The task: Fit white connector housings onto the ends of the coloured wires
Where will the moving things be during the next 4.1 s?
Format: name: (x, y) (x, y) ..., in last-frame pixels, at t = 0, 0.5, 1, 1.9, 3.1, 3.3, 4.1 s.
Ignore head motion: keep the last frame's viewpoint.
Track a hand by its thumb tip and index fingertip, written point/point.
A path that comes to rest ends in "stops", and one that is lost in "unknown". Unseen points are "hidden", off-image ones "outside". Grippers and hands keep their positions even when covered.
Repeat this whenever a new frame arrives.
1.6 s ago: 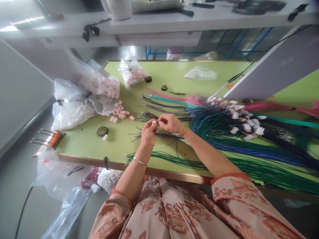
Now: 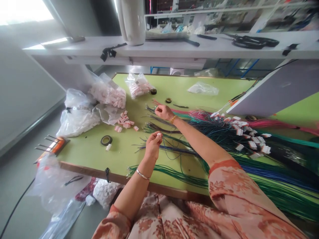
thin teal wire: (175, 116) (179, 141) (178, 146) (177, 150) hidden hidden hidden
right hand: (156, 112)/(156, 113) (164, 131)/(164, 132) (165, 131)/(166, 133) (164, 134)/(164, 135) (170, 107)/(169, 108) (170, 108)/(169, 107) (162, 96)/(160, 98)

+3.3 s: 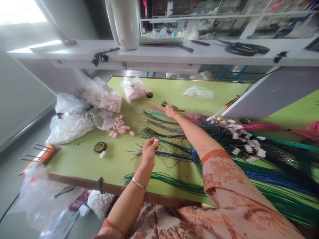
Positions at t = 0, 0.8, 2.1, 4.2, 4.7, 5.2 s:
white connector housing: (156, 141) (157, 141) (157, 140) hidden (238, 128) hidden
thin pink wire: (179, 113) (180, 110) (177, 154) hidden hidden hidden
left hand: (159, 140)/(156, 140) (159, 140)/(157, 140) (160, 140)/(157, 138) (154, 138)/(156, 135) (138, 134)/(143, 131) (132, 141)/(134, 140)
right hand: (167, 112)/(166, 111) (158, 101)/(156, 102) (163, 140)/(163, 141) unknown

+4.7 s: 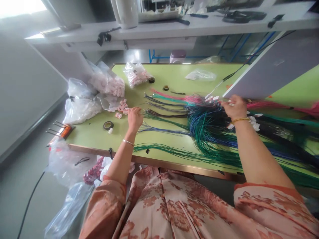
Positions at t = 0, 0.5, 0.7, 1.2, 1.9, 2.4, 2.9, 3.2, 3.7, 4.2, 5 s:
white connector housing: hidden hidden hidden hidden (135, 137) (136, 140) (140, 143) (140, 144) (141, 145) (139, 142) (142, 137)
thin green wire: hidden hidden (165, 152) (164, 152) (168, 151) (170, 152) (174, 153) (161, 138) (160, 139) (156, 139) (164, 143)
thin blue wire: hidden hidden hidden hidden hidden hidden hidden hidden (173, 133) (169, 133) (174, 140)
left hand: (140, 113)/(144, 110) (135, 120)/(136, 120) (132, 124)/(134, 120) (123, 129)/(122, 127) (135, 137)/(135, 134) (139, 140)/(138, 138) (142, 143)/(141, 141) (142, 143)/(142, 140) (143, 145)/(143, 142) (140, 141)/(140, 139) (144, 137)/(142, 134)
right hand: (211, 105)/(208, 105) (148, 142)/(147, 143) (137, 145)/(138, 145) (135, 139)/(136, 140) (140, 142)/(142, 143) (141, 144)/(142, 146) (144, 148)/(145, 150) (152, 129)/(152, 129) (152, 126)/(152, 127) (141, 130)/(142, 131) (149, 139)/(150, 140)

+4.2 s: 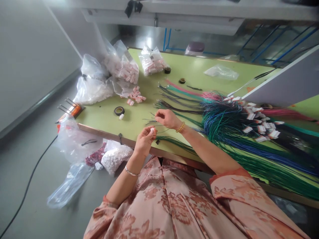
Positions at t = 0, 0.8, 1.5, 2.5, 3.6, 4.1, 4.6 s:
white connector housing: (153, 130) (156, 126) (158, 126) (159, 123) (158, 124) (159, 121) (161, 121)
thin green wire: (172, 130) (178, 135) (179, 136) (180, 130) (177, 129) (179, 134) (180, 135)
thin blue wire: (185, 126) (191, 133) (191, 135) (185, 129) (182, 129) (185, 133) (187, 133)
thin dark green wire: hidden hidden hidden hidden (183, 115) (191, 126) (193, 127)
left hand: (155, 130)/(154, 127) (158, 126)/(156, 123) (161, 126)/(158, 124) (163, 122)/(160, 122) (161, 122)/(159, 122) (162, 122)/(159, 118) (163, 121)/(160, 119)
right hand: (156, 119)/(156, 120) (163, 129)/(164, 130) (160, 129)/(163, 132) (167, 112)/(165, 113) (157, 112)/(157, 113) (166, 122)/(167, 125) (168, 123)/(168, 126)

